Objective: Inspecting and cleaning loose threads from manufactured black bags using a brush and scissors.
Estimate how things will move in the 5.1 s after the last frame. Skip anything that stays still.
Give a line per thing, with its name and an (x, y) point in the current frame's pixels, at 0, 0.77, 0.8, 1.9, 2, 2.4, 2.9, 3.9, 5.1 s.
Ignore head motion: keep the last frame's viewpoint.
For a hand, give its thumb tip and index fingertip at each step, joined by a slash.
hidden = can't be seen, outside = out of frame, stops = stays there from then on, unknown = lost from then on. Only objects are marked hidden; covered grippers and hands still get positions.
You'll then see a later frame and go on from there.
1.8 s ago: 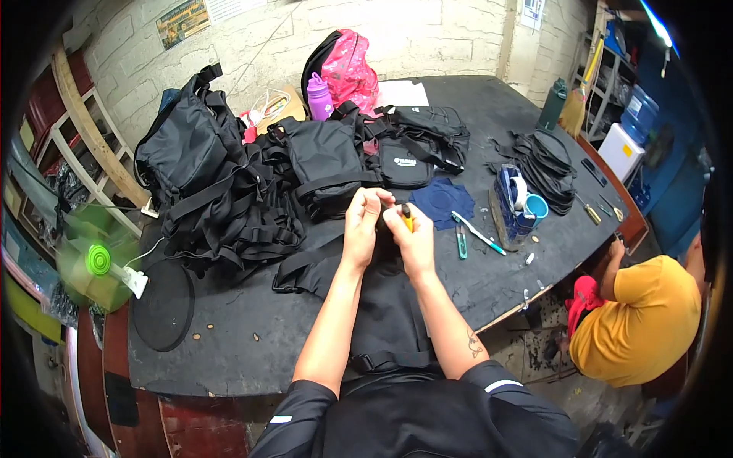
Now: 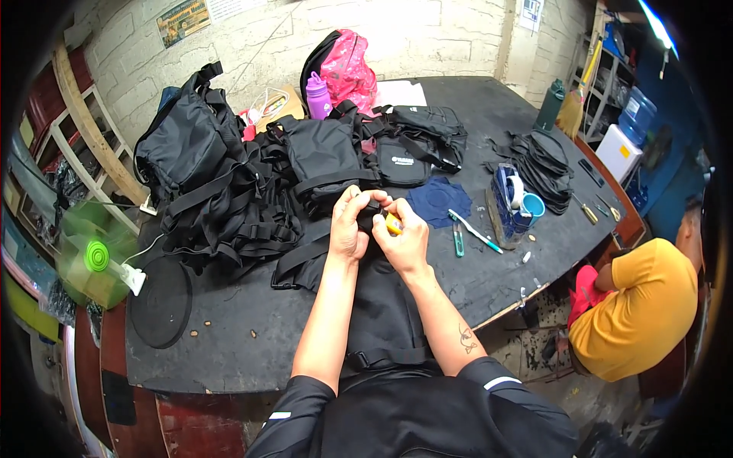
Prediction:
black leg bag with buckled straps: (380, 302) (353, 264) (351, 266) (346, 270) (348, 268) (347, 267) (340, 260) (344, 270) (305, 145)
yellow lighter: (393, 224) (442, 267) (435, 275) (416, 289) (420, 287) (426, 276) (423, 278) (406, 289) (468, 254)
left hand: (365, 196)/(361, 205) (348, 139)/(341, 127) (353, 146)/(348, 134) (342, 344)/(347, 337) (352, 361)/(350, 346) (333, 353)/(328, 358) (380, 299)/(379, 273) (345, 296)/(301, 272) (386, 256)/(376, 232)
right hand: (378, 217)/(388, 213) (423, 266)/(435, 257) (422, 276)/(431, 265) (398, 298)/(404, 270) (401, 292)/(407, 271) (409, 283)/(411, 278) (411, 284)/(410, 282) (396, 295)/(404, 281) (461, 259)/(470, 245)

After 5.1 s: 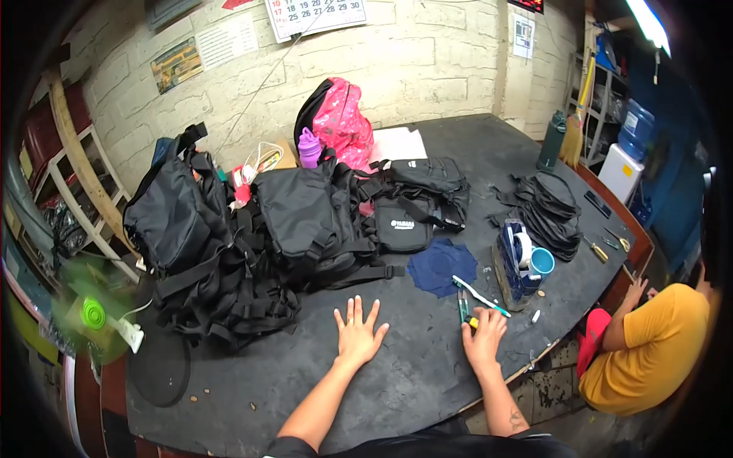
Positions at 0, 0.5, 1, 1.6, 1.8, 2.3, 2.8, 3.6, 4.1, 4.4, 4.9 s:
black Yamaha leg bag: (429, 183) (427, 180) (421, 160) (381, 311) (380, 320) (374, 318) (360, 320) (368, 341) (370, 352) (367, 357) (360, 354)
yellow lighter: (473, 323) (482, 321) (491, 320) stops
teal thread snips: (464, 306) (464, 306) (464, 306) (464, 306) (464, 306) (464, 306) (464, 306) (458, 283) (412, 307) (382, 308) (419, 292)
left hand: (386, 327)/(376, 301) (387, 327)/(376, 302) (386, 326)/(374, 301) (346, 308)/(345, 308) (353, 314)/(350, 296) (357, 332)/(349, 302) (341, 334)/(330, 305) (346, 357)/(331, 331) (359, 328)/(352, 316) (358, 323)/(350, 316) (346, 316)/(341, 306)
right hand: (466, 326)/(475, 311) (449, 186)/(448, 198) (448, 171)/(441, 163) (378, 406)/(369, 398) (422, 335)/(422, 330) (422, 306)/(431, 311) (401, 350)/(414, 349) (466, 290)/(465, 279) (393, 311)/(399, 301) (381, 311)/(384, 301) (417, 291)/(401, 304)

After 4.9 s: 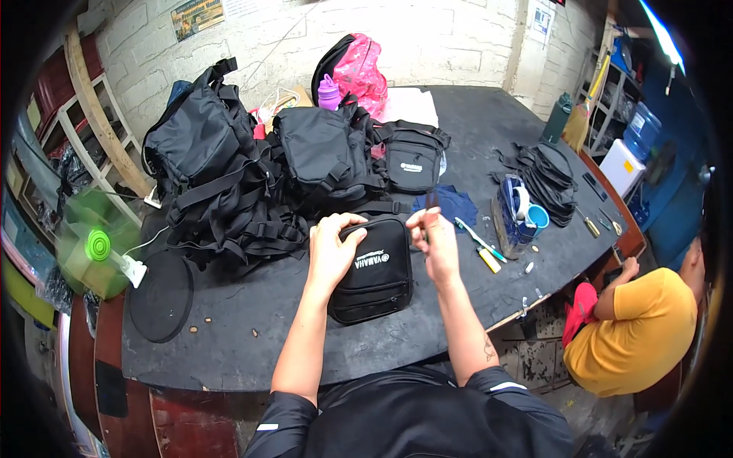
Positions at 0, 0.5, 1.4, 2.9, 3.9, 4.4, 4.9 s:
black Yamaha leg bag: (372, 269) (377, 281) (381, 276) (387, 254) (382, 254) (376, 245) (396, 232)
teal thread snips: (431, 212) (384, 226) (433, 214) (401, 239) (399, 245) (439, 258) (450, 266)
left hand: (361, 232)/(358, 222) (370, 230)/(368, 225) (358, 240)/(347, 224) (387, 237)/(382, 226) (382, 221)/(372, 205) (362, 296)/(372, 311) (356, 249)/(379, 247)
right hand: (429, 210)/(413, 223) (383, 231)/(388, 222) (407, 221)/(412, 218) (405, 247)/(412, 236) (401, 249)/(412, 237) (420, 264)/(427, 266) (460, 240)/(447, 252)

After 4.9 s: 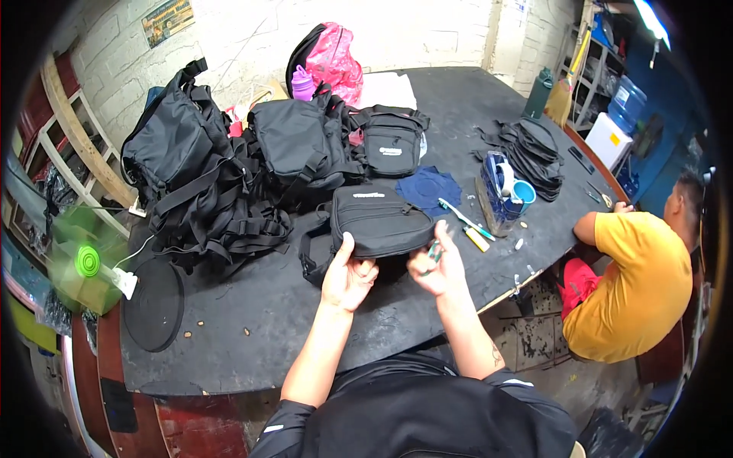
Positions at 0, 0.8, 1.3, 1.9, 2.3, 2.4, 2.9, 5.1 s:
black Yamaha leg bag: (378, 218) (320, 229) (314, 226) (311, 225) (310, 222) (312, 223) (318, 232) (329, 229)
teal thread snips: (435, 248) (420, 235) (430, 249) stops
teal and white toothbrush: (467, 221) (467, 221) (468, 190) (382, 260) (367, 278) (379, 243) (426, 223) (467, 224)
left hand: (339, 238)/(362, 234) (298, 242)/(318, 223) (291, 234)/(310, 210) (291, 235)/(320, 207) (301, 236)/(329, 210) (302, 237)/(329, 213) (307, 245)/(330, 225) (357, 243)/(373, 225)
right hand: (445, 221)/(432, 234) (400, 239)/(408, 250) (468, 208)/(471, 204) (398, 268)/(394, 257) (388, 274)/(388, 260) (391, 255)/(392, 242) (435, 231)/(437, 223) (365, 252)/(372, 251)

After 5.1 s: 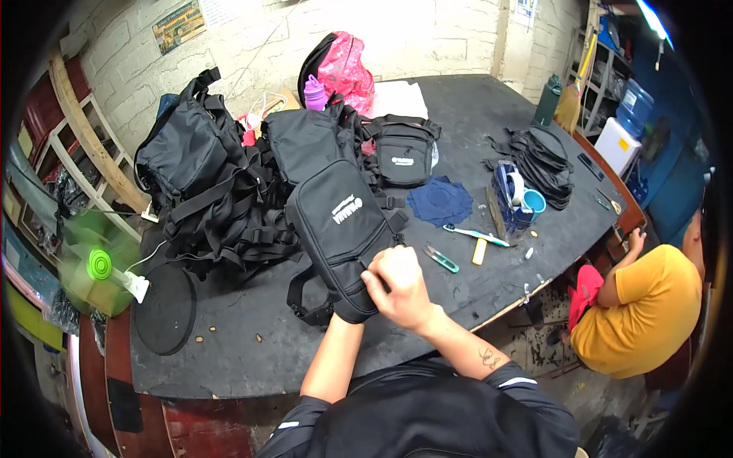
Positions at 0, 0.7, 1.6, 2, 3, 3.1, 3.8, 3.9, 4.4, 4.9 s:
black Yamaha leg bag: (346, 238) (401, 212) (367, 246) (352, 254) (317, 257) (320, 256) hidden hidden hidden (341, 307)
left hand: (373, 253)/(389, 235) (344, 243)/(367, 228) (344, 260)/(359, 239) unknown
right hand: (381, 262)/(388, 261) (458, 223)/(432, 217) (407, 262)/(384, 264) (407, 272)/(387, 272) (401, 279)/(370, 279) (400, 273)/(362, 269) (402, 392)/(383, 346) (382, 378)/(353, 332) (418, 205)/(408, 205) (394, 211)/(392, 220)

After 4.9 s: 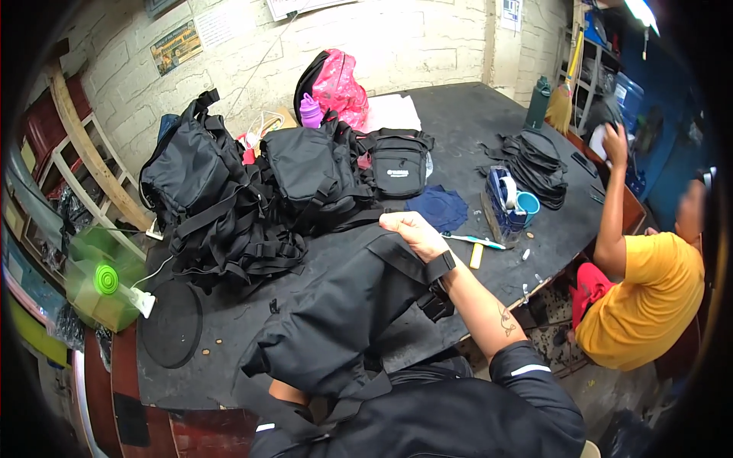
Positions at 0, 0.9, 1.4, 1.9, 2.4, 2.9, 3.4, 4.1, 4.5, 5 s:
black Yamaha leg bag: (338, 315) (331, 304) (342, 294) (360, 267) (377, 241) (367, 242) (341, 253) (369, 262) (391, 262) (411, 275)
right hand: (383, 222)/(381, 231) (405, 248)/(373, 234) (400, 209)/(380, 221) (392, 185)/(386, 174) (402, 177)/(358, 197) (390, 174)/(360, 177) (425, 229)/(400, 244) (395, 176)/(392, 190) (364, 204)/(364, 211) (401, 247)/(409, 222)

